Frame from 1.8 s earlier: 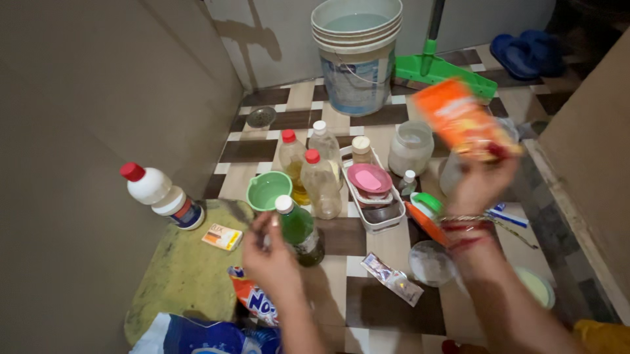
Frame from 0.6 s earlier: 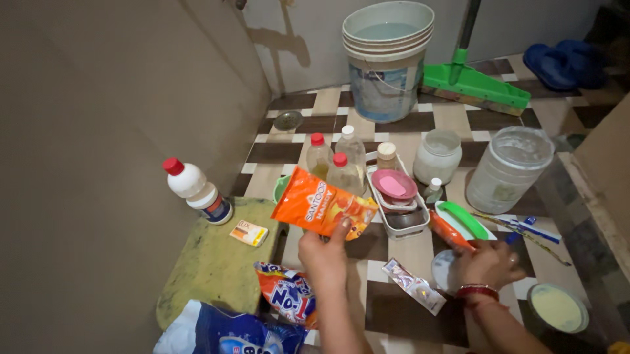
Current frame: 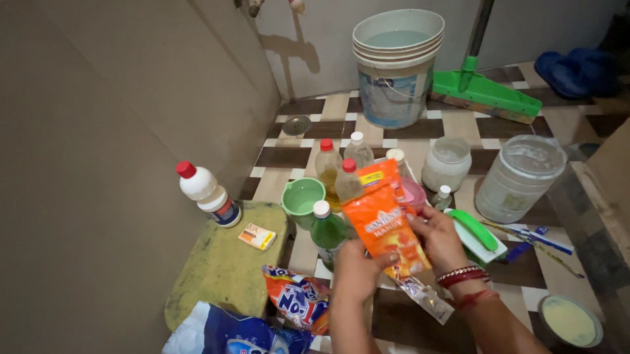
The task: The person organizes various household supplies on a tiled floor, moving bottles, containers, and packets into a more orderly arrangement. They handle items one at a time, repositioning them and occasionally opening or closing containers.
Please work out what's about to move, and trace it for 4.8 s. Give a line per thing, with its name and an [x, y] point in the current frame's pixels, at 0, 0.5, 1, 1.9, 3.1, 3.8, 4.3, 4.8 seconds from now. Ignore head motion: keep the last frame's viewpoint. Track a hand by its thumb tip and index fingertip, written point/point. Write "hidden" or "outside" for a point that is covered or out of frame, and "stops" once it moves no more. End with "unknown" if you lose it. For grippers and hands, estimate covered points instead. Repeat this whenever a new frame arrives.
orange Santoor handwash pouch: [386, 231] [374, 226] [559, 160] [550, 207] [530, 225] hidden hidden hidden
second orange handwash pouch: [380, 180] [353, 185] [607, 117] hidden [558, 224] hidden hidden hidden
metal spoon: hidden hidden [331, 221] [324, 220] [261, 248] [245, 244] [243, 242] [248, 244]
red-capped bottle of yellow liquid: [329, 174] [329, 174] [329, 174] [329, 174] [329, 174] [329, 174] [319, 166] [277, 140]
left hand: [395, 257]/[392, 241] [383, 254]/[373, 248] [354, 232]/[349, 232] [346, 232]/[343, 231] [282, 249]/[285, 248] [265, 245]/[269, 242] [263, 244]/[267, 240] [269, 246]/[269, 240]
right hand: [410, 218]/[404, 212] [384, 230]/[381, 219] [562, 169]/[589, 167] [567, 190]/[592, 195] [374, 160]/[374, 154] [330, 149]/[321, 143] [323, 142]/[323, 133] [281, 96]/[294, 99]

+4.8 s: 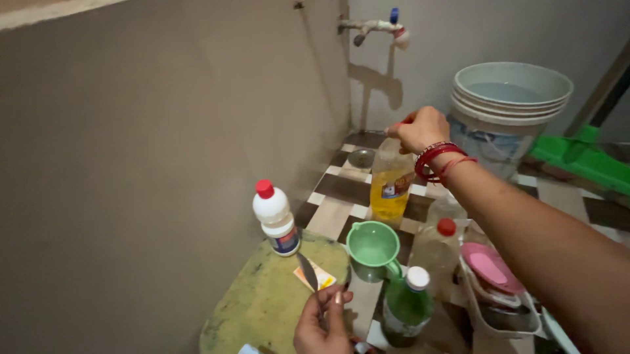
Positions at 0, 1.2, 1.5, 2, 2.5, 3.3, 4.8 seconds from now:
metal spoon: [314, 285] [264, 297] [261, 299] [255, 301] [241, 304] [289, 278] [272, 295]
red-capped bottle of yellow liquid: [392, 182] [332, 213] [334, 215] [325, 192] [312, 206] stops
empty clear bottle with red cap: [436, 256] [436, 256] [436, 256] [436, 256] [436, 256] [434, 244] [411, 207]
left hand: [338, 295]/[338, 288] [290, 303]/[296, 296] [289, 305]/[296, 299] [283, 307]/[288, 298] [267, 307]/[271, 296] [317, 284]/[324, 278] [301, 296]/[308, 290]
right hand: [387, 130]/[398, 136] [342, 156]/[357, 168] [345, 157]/[361, 171] [324, 146]/[341, 156] [305, 184]/[318, 180] [442, 230]/[429, 204] [413, 179]/[415, 166]

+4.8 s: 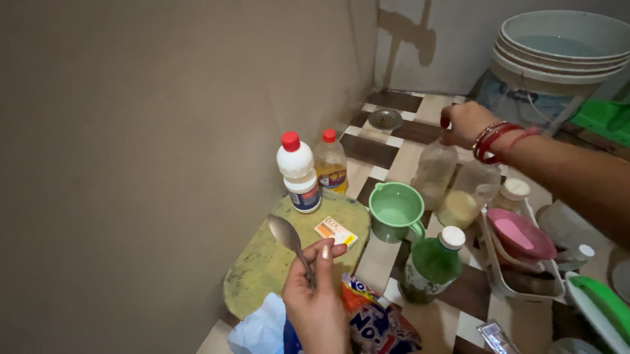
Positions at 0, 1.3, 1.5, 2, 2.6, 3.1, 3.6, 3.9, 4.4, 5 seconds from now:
metal spoon: [293, 246] [325, 237] [326, 237] [323, 239] [314, 244] [302, 249] [295, 253] [304, 244] [353, 233] [375, 221]
white-capped clear bottle with pale contents: [470, 195] [491, 190] [496, 190] [548, 107] [426, 112] [378, 151] [364, 170] [371, 165] stops
left hand: [323, 249]/[329, 243] [355, 244]/[360, 240] [355, 243]/[362, 239] [354, 246]/[357, 240] [341, 250]/[345, 245] [330, 255]/[334, 248] [324, 258]/[330, 252] [334, 250]/[339, 244] [384, 237]/[388, 232] [408, 231]/[411, 225]
right hand: [440, 140]/[444, 126] [491, 178]/[477, 163] [490, 175]/[484, 158] [509, 46]/[522, 53] [435, 73]/[445, 78] [376, 122]/[387, 122] [365, 146]/[370, 136] [428, 128]/[426, 121] [549, 253]/[551, 245] [531, 288]/[524, 271]

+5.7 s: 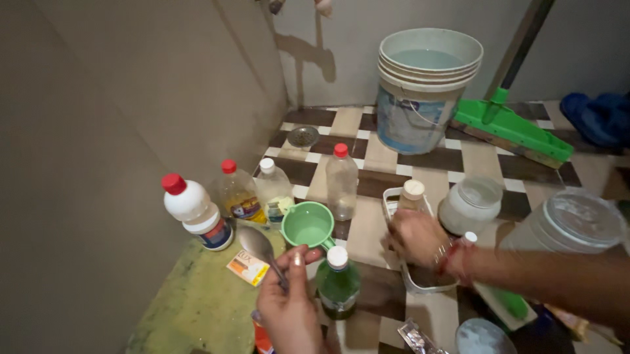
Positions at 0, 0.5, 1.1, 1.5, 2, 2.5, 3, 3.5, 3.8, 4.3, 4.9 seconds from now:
metal spoon: [264, 254] [238, 261] [242, 258] [238, 261] [239, 263] [227, 265] [211, 279] [203, 288] [201, 288] [199, 291] [196, 291]
empty clear bottle with red cap: [342, 182] [341, 179] [360, 230] [357, 224] stops
white basket with pink soap dish: [418, 241] [418, 241] [418, 241] [414, 231] [403, 225] [362, 192] [355, 198] [305, 179] [287, 176] [288, 174] [295, 182]
left hand: [296, 255]/[302, 248] [270, 264]/[277, 257] [275, 259]/[282, 250] [271, 261]/[276, 253] [273, 267]/[279, 259] [259, 265]/[266, 258] [244, 278]/[251, 271] [235, 287]/[242, 281] [233, 287]/[239, 280] [231, 290]/[238, 283] [229, 290]/[234, 283]
right hand: [392, 240]/[399, 233] [342, 163]/[332, 151] [354, 209]/[346, 192] [409, 243]/[426, 211] [405, 272]/[427, 215] [393, 230]/[396, 179] [386, 227]/[375, 186] [354, 205]/[338, 183] [333, 200]/[322, 179] [323, 198]/[312, 193] [333, 203]/[324, 202]

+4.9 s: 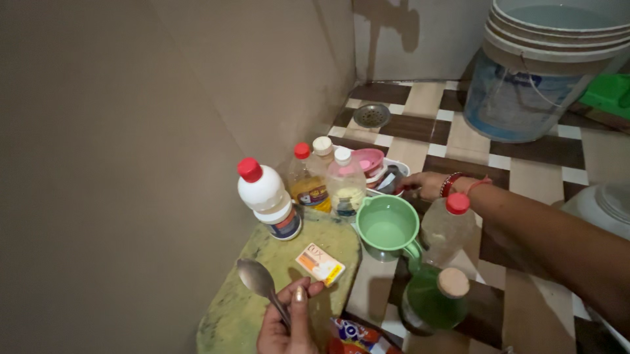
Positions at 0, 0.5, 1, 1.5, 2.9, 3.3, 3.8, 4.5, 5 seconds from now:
metal spoon: [265, 288] [263, 267] [330, 318] hidden outside outside outside outside outside
small Dettol bottle: [592, 260] [592, 260] [592, 260] [592, 260] hidden [562, 149] [334, 274] [289, 278] [304, 221]
left hand: [300, 292]/[303, 284] [302, 272]/[310, 262] [387, 323]/[397, 306] unknown
right hand: [406, 197]/[395, 195] [465, 129]/[451, 123] [547, 158]/[520, 146] [544, 264]/[528, 264] [569, 265]/[579, 248] [590, 139]/[616, 118] [352, 217]/[360, 214] [324, 246]/[306, 227] [316, 204]/[298, 198]

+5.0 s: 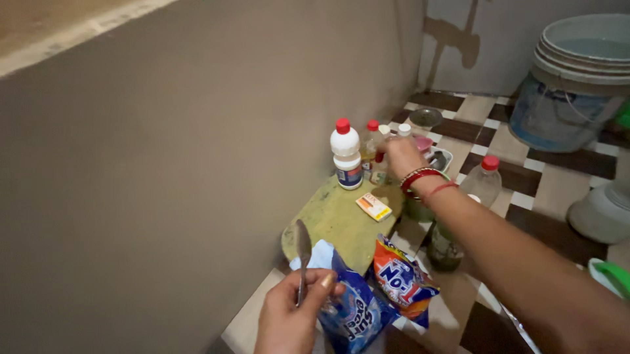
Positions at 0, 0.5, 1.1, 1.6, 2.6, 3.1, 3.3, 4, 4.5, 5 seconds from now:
metal spoon: [303, 258] [291, 272] [316, 241] [424, 202] [427, 183] [440, 191] [434, 189] [419, 227] [401, 219] [402, 217]
green bottle with white cap: [448, 244] [448, 244] [448, 244] [459, 235] [617, 230] outside stops
strip of silver sachets: [518, 329] [518, 329] [518, 329] [518, 329] [518, 329] [518, 329] [523, 335] [453, 219] [434, 229] [443, 258]
left hand: [327, 280]/[332, 282] [313, 295]/[319, 292] [340, 267]/[345, 267] [460, 244]/[455, 237] [462, 218]/[461, 232] [475, 232]/[475, 233] [464, 234]/[466, 234] [447, 257]/[433, 243] [427, 248]/[425, 252] [431, 243]/[429, 252]
right hand: [391, 160]/[379, 154] [383, 165]/[373, 162] [398, 156]/[390, 142] [467, 222]/[463, 196] [598, 194]/[610, 170] [514, 314]/[523, 302] [521, 321]/[524, 309] [466, 200]/[460, 211] [458, 203]/[432, 189] [453, 195]/[418, 187]

